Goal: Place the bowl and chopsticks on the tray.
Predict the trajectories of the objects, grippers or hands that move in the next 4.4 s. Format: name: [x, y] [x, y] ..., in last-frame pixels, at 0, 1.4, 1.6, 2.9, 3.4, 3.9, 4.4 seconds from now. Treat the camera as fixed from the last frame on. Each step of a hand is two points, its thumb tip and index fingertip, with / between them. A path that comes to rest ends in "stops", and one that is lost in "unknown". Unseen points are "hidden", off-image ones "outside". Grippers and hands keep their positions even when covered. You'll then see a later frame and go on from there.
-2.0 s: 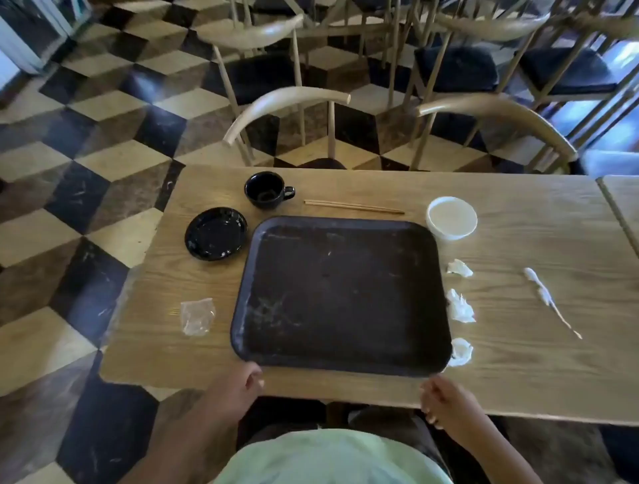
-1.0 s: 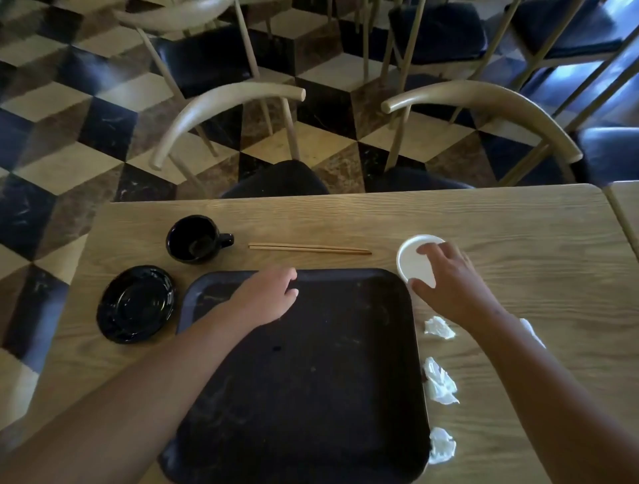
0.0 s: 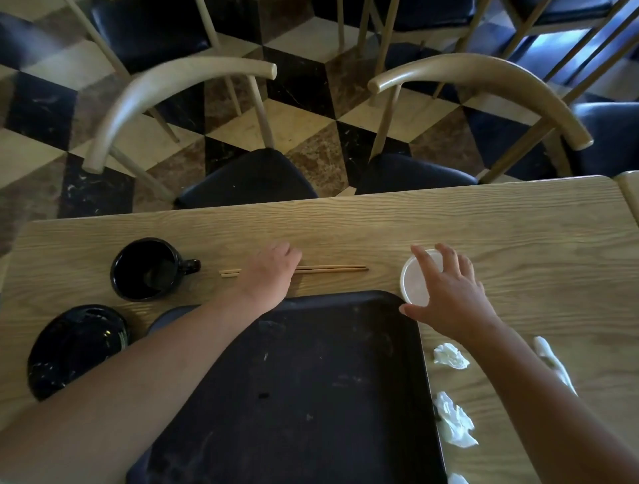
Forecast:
white bowl: [429, 278] [429, 275] [430, 284] [386, 358] [386, 343] [391, 336] [393, 349]
pair of wooden chopsticks: [297, 269] [291, 280] [290, 293] [280, 315] [279, 313] stops
left hand: [279, 277]/[289, 267] [275, 285]/[282, 279] [259, 311]/[272, 303] [249, 350]/[274, 319] [248, 345]/[273, 319] [248, 330]/[272, 310] [252, 328]/[273, 306]
right hand: [400, 309]/[417, 244] [397, 307]/[416, 242] [396, 315]/[417, 247] [353, 392]/[369, 315] [352, 375]/[370, 301] [358, 368]/[377, 296] [361, 380]/[380, 306]

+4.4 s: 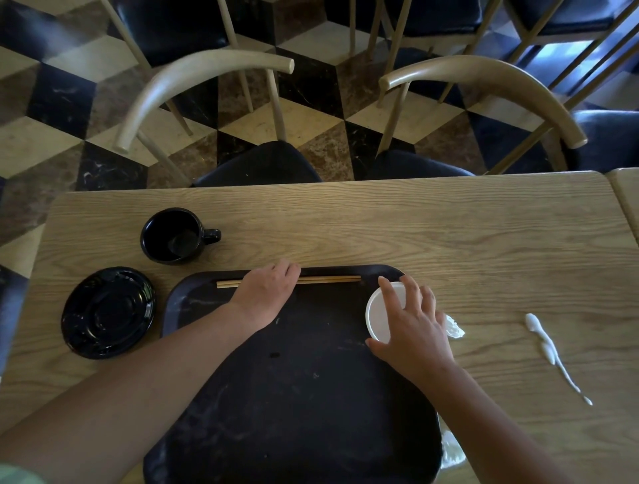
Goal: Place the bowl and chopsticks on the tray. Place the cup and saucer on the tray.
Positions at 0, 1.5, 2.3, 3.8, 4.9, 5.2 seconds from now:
black cup: [173, 236] [173, 236] [164, 238] [266, 263] [241, 320] [236, 330]
black saucer: [109, 312] [109, 312] [103, 313] [204, 335] [227, 344] [227, 347]
left hand: [267, 294]/[287, 275] [75, 360]/[61, 349] [84, 347]/[74, 346] [183, 369]/[190, 359] [194, 353]/[193, 355] [196, 351]/[198, 357]
right hand: [366, 341]/[385, 276] [229, 256]/[228, 233] [202, 248]/[201, 255] [307, 279]/[295, 301] [278, 334]/[272, 352] [273, 340]/[268, 357]

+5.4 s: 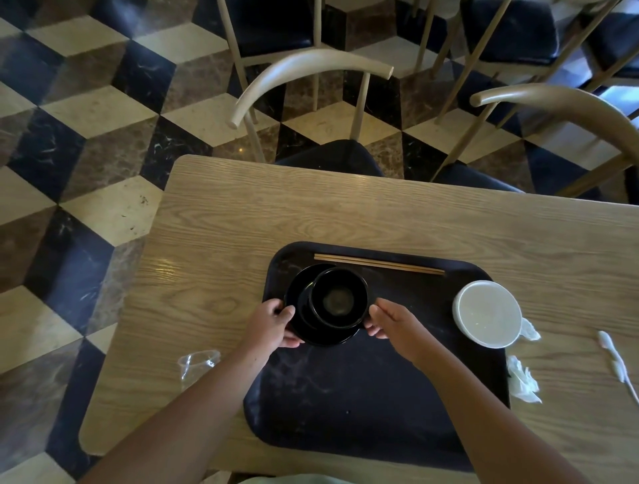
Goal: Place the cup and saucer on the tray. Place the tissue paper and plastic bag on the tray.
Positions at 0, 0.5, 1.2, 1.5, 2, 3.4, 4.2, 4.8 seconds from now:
black cup: [338, 297] [328, 294] stops
clear plastic bag: [198, 368] [198, 368] [198, 368] [198, 368] [198, 368] [209, 377] [211, 367] [257, 361]
left hand: [293, 307]/[293, 313] [290, 303]/[291, 304] [291, 302]/[291, 302] [292, 302]/[290, 304] [285, 330]/[280, 322] [230, 378]/[189, 361] [231, 374]/[189, 358] [284, 355]/[228, 331]
right hand: [372, 308]/[368, 325] [359, 300]/[363, 316] [358, 300]/[356, 316] [358, 298]/[355, 314] [382, 326]/[377, 323] [499, 440]/[510, 419] [526, 426]/[525, 426] [511, 371]/[521, 371]

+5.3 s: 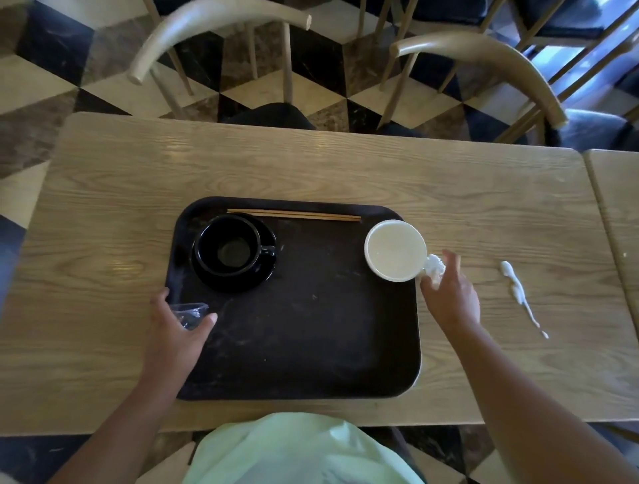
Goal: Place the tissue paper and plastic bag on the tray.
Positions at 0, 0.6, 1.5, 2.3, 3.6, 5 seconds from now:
clear plastic bag: [189, 317] [200, 322] [202, 328] [181, 338] stops
small crumpled white tissue: [434, 265] [424, 281] [379, 299] stops
large crumpled white tissue: hidden hidden [374, 319] [376, 318] [442, 321] [484, 360]
left hand: [215, 314]/[166, 288] [222, 323]/[182, 297] [222, 330]/[182, 298] [253, 343]/[232, 309] [385, 317]/[359, 270] [380, 313]/[353, 274]
right hand: [429, 279]/[444, 259] [418, 283]/[425, 278] [365, 329]/[392, 289] [381, 342]/[391, 325] [439, 334]/[443, 327] [498, 372]/[490, 370]

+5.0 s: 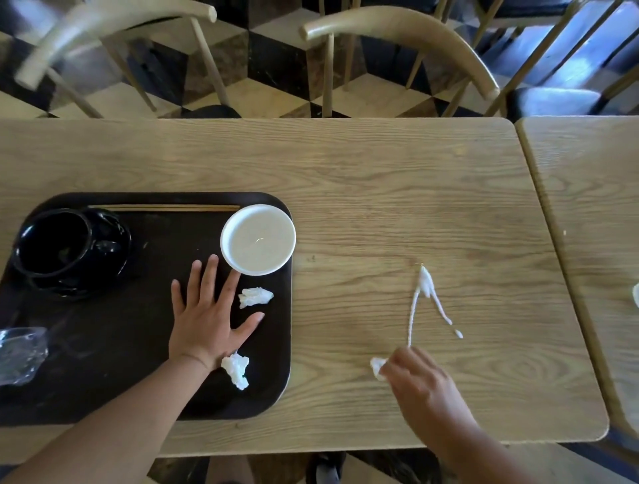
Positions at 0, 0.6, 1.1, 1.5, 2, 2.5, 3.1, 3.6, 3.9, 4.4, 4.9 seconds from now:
large crumpled white tissue: [379, 367] [424, 241] [392, 369] [421, 353] [432, 277] [408, 426] [457, 271] [427, 434] [479, 283] [453, 322] [426, 468]
right hand: [399, 382]/[384, 379] [438, 249]/[430, 244] [405, 379]/[398, 382] [438, 363]/[428, 365] [441, 284]/[439, 286] [424, 437]/[414, 438] [468, 282]/[462, 279] [440, 446]/[431, 448] [496, 294]/[484, 285] [465, 329]/[454, 325] [442, 479]/[434, 482]

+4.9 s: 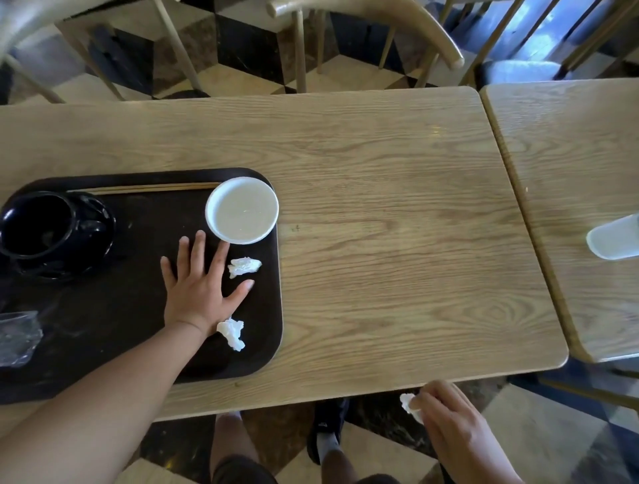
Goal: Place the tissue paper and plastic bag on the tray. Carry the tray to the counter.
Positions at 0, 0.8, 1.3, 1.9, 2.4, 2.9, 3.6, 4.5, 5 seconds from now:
white bowl: [242, 211] [242, 211] [242, 211] [242, 211] [242, 211] [242, 211] [241, 211] [231, 124] outside
pair of wooden chopsticks: [143, 188] [143, 188] [143, 188] [143, 188] [143, 188] [143, 188] [144, 189] [107, 97] outside
black cup: [41, 228] [41, 228] [41, 228] [41, 228] [41, 228] [41, 228] [41, 228] outside outside
black saucer: [63, 237] [63, 237] [63, 237] [63, 237] [63, 237] [63, 237] [64, 240] outside outside
clear plastic bag: [18, 338] [18, 338] [18, 338] [18, 338] [18, 338] [18, 338] [26, 343] outside outside
small crumpled white tissue: [244, 266] [244, 266] [244, 266] [244, 266] [244, 266] [244, 266] [243, 267] [230, 212] [117, 147]
large crumpled white tissue: [410, 404] [248, 295] [236, 295] [246, 291] [246, 291] [246, 291] [244, 288] [228, 243] [98, 200]
crumpled white tissue: [232, 333] [232, 333] [232, 333] [232, 333] [232, 333] [232, 333] [231, 332] [200, 308] [56, 316]
left hand: [248, 283]/[223, 246] [164, 323]/[166, 284] [136, 348]/[137, 297] [51, 330]/[65, 314] outside outside outside outside outside
right hand: [424, 412]/[417, 414] [259, 302]/[246, 299] [242, 312]/[232, 301] [258, 291]/[247, 290] [274, 277]/[271, 271] [273, 265]/[273, 266] [272, 266]/[281, 268] [254, 206]/[272, 225] [186, 138]/[198, 170]

